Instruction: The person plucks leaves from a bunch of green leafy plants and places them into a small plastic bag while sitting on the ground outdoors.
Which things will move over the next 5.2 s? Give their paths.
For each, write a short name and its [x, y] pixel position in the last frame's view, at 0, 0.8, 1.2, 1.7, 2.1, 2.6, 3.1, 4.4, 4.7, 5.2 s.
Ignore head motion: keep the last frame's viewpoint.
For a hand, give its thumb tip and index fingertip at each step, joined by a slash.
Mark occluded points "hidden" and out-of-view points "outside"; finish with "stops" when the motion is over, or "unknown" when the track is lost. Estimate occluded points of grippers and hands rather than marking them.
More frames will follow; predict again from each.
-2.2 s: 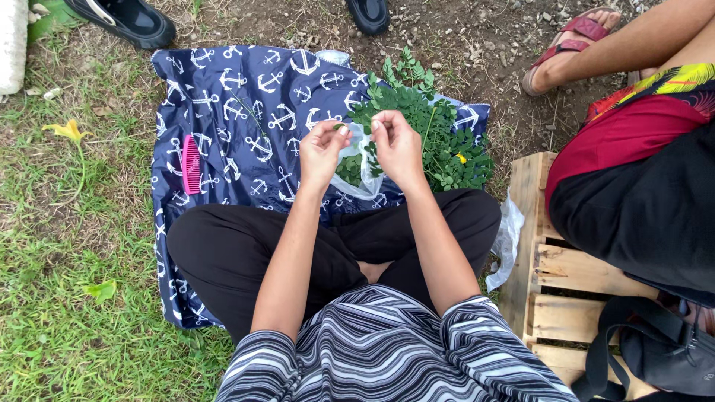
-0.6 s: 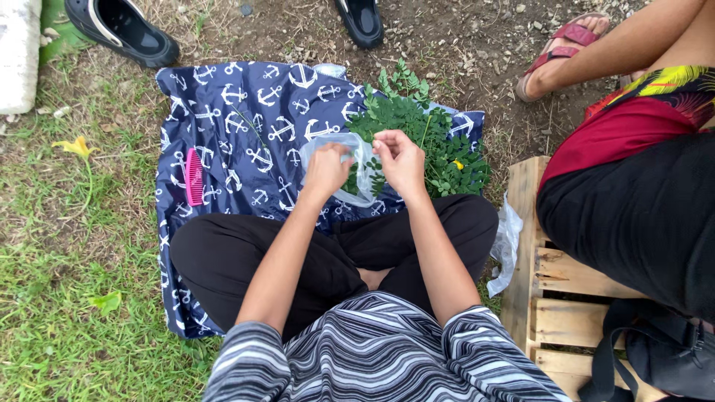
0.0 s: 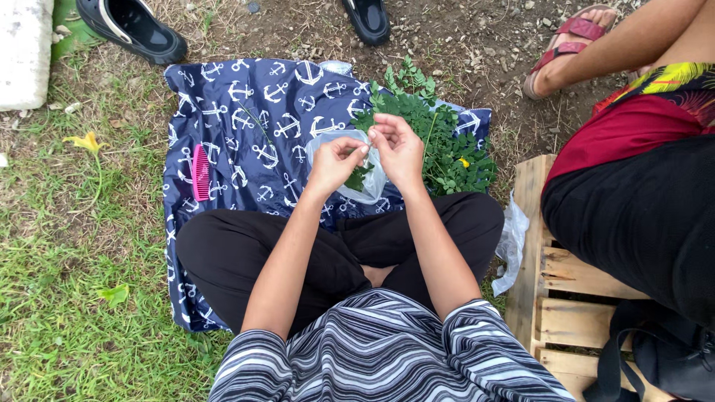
small thin leafy sprig: [369, 140] [366, 140] [363, 140] [363, 138] [362, 140] [382, 127] [356, 144] [369, 140] [361, 137] [345, 135]
left hand: [365, 150]/[366, 148] [364, 147]/[360, 143] [362, 147]/[360, 144] [360, 146]/[357, 143] [358, 148]/[355, 145] [337, 147]/[337, 146] [351, 150]/[348, 145] [373, 161]/[368, 154] [348, 141]/[357, 143] [340, 137]/[353, 134]
right hand: [373, 132]/[377, 116] [370, 139]/[372, 140] [368, 138]/[371, 139] [369, 138]/[373, 138] [370, 139]/[373, 140] [385, 136]/[388, 136] [358, 149]/[359, 148] [374, 125]/[353, 118] [375, 139]/[368, 133] [356, 147]/[355, 140]

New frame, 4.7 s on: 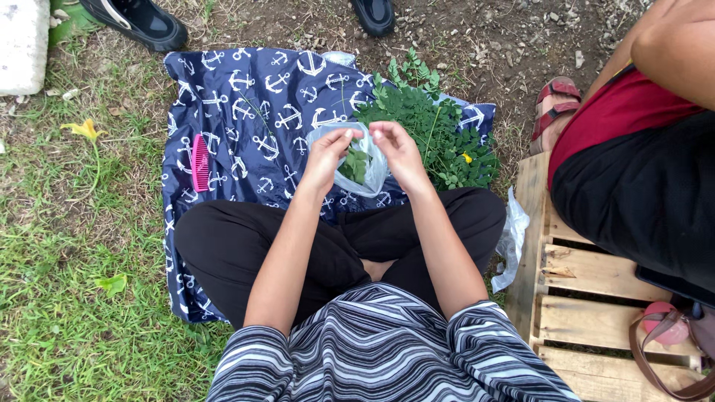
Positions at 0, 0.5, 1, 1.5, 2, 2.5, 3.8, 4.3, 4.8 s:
small thin leafy sprig: [364, 130] [348, 127] [347, 133] [351, 139] [338, 141] [327, 134] [344, 133] [324, 134] [331, 137]
left hand: [351, 134]/[360, 136] [343, 130]/[356, 126] [339, 132]/[352, 130] [343, 137]/[345, 136] [332, 136]/[333, 137] [328, 131]/[329, 129] [343, 130]/[341, 128] [327, 131]/[323, 131] [329, 133]/[326, 130]
right hand: [378, 131]/[371, 125] [359, 140]/[358, 132] [357, 140]/[356, 137] [361, 138]/[361, 138] [355, 144]/[352, 140] [356, 149]/[353, 142] [357, 139]/[355, 138] [364, 144]/[364, 141] [357, 139]/[358, 141]

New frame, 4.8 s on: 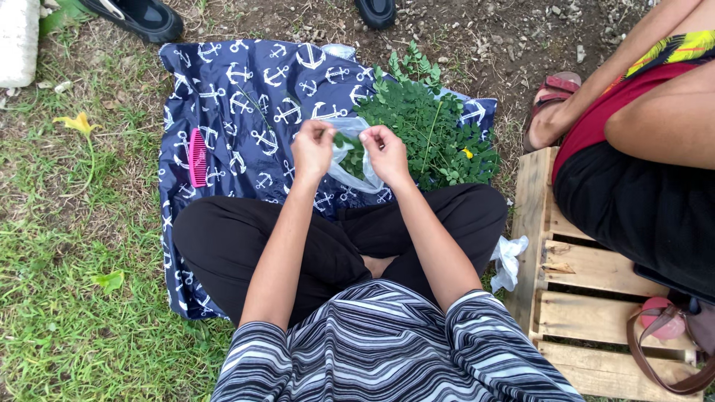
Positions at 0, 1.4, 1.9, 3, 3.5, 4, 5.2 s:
small thin leafy sprig: [334, 134] [323, 124] [342, 135] [350, 124] [341, 134] [342, 148] [342, 127]
left hand: [333, 130]/[329, 127] [322, 120]/[316, 118] [339, 129]/[334, 128] [345, 117]/[342, 114] [339, 129]/[334, 129] [342, 142]/[336, 142] [342, 127]/[335, 122]
right hand: [361, 137]/[362, 138] [361, 151]/[365, 139] [362, 142]/[364, 140] [363, 135]/[366, 134] [368, 158]/[365, 152] [344, 160]/[351, 140] [355, 133]/[359, 122]

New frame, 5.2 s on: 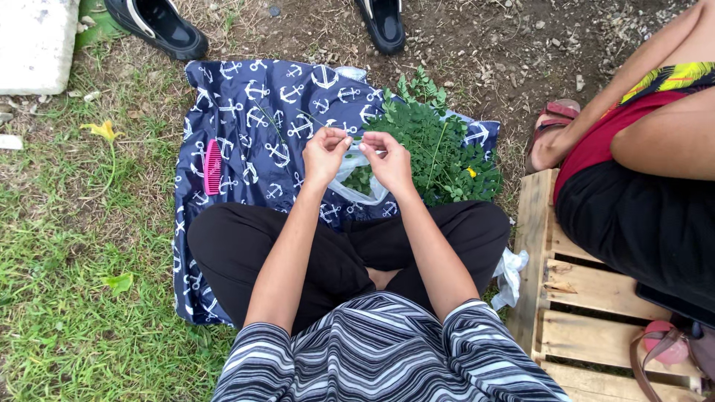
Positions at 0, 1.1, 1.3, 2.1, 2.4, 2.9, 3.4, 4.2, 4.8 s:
small thin leafy sprig: [350, 140] [345, 143] [348, 140] [346, 135] [351, 135] [344, 132] [336, 128] [339, 129] [329, 116]
left hand: [350, 139]/[343, 134] [347, 125]/[350, 128] [346, 123]/[352, 131] [346, 132]/[346, 129] [352, 133]/[351, 129] [345, 130]/[344, 126] [337, 125]/[336, 123] [340, 128]/[339, 124] [352, 116]/[339, 110]
right hand: [362, 145]/[367, 135] [349, 150]/[351, 144] [352, 151]/[362, 135] [364, 168]/[366, 160] [361, 144]/[362, 140] [359, 162]/[362, 154] [367, 157]/[369, 157] [358, 169]/[362, 161] [377, 177]/[375, 173]

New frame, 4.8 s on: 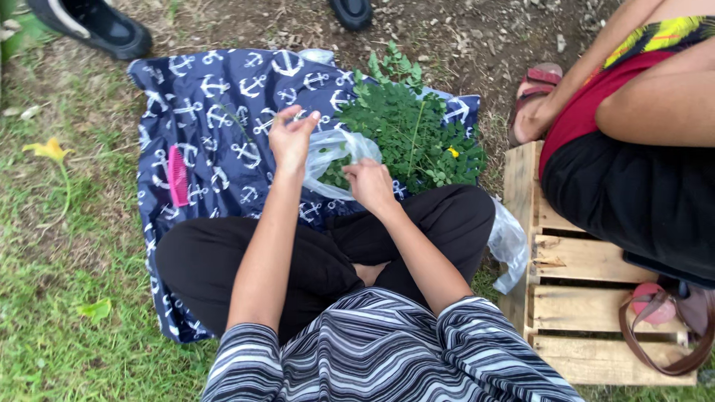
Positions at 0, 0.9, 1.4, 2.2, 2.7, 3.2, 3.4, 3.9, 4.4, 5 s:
small thin leafy sprig: [293, 115] [309, 100] stops
leafy sprig with long thick stem: [417, 125] [376, 85] [322, 115] [302, 141] [303, 146] [294, 141] [299, 146] [287, 139] stops
left hand: [315, 115]/[300, 109] [373, 103]/[373, 103] [350, 129]/[348, 128] [319, 139]/[317, 136] [319, 148]/[318, 143] [308, 141]/[306, 136] [314, 144]/[312, 138] [302, 138]/[300, 133] stops
right hand: [349, 175]/[347, 171] [410, 122]/[406, 121] [379, 136]/[381, 130] [340, 147]/[340, 147] [339, 145]/[334, 143] [344, 160]/[345, 159] [333, 148]/[334, 147] [337, 168]/[340, 168] [335, 153]/[338, 152] [324, 159]/[327, 157]

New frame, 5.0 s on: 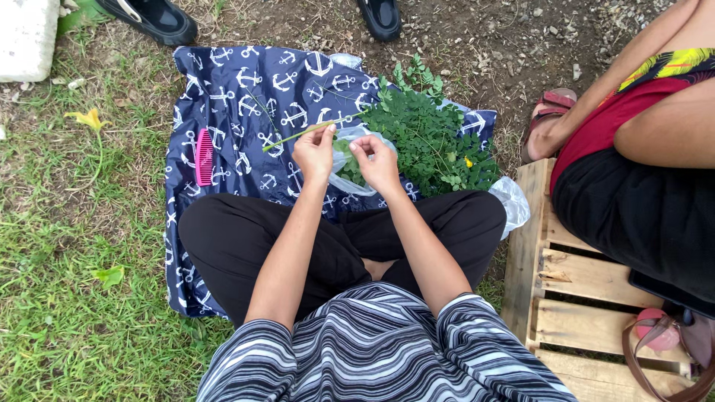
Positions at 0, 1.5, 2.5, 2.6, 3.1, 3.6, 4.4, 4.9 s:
leafy sprig with long thick stem: [320, 127] [316, 125] [298, 121] [294, 119] [323, 130] [303, 122] [319, 126] [322, 128]
left hand: [332, 126]/[331, 122] [325, 122]/[323, 122] [311, 116]/[310, 116] [307, 114]/[307, 115] [336, 126]/[336, 125] [313, 119]/[316, 119] [326, 126]/[328, 124] [331, 124]/[334, 123]
right hand: [351, 147]/[354, 147] [342, 147]/[345, 139] [354, 159]/[355, 157] [357, 162]/[359, 161] [350, 142]/[352, 135] [354, 157]/[357, 157] [347, 157]/[354, 145] [357, 159]/[361, 160]

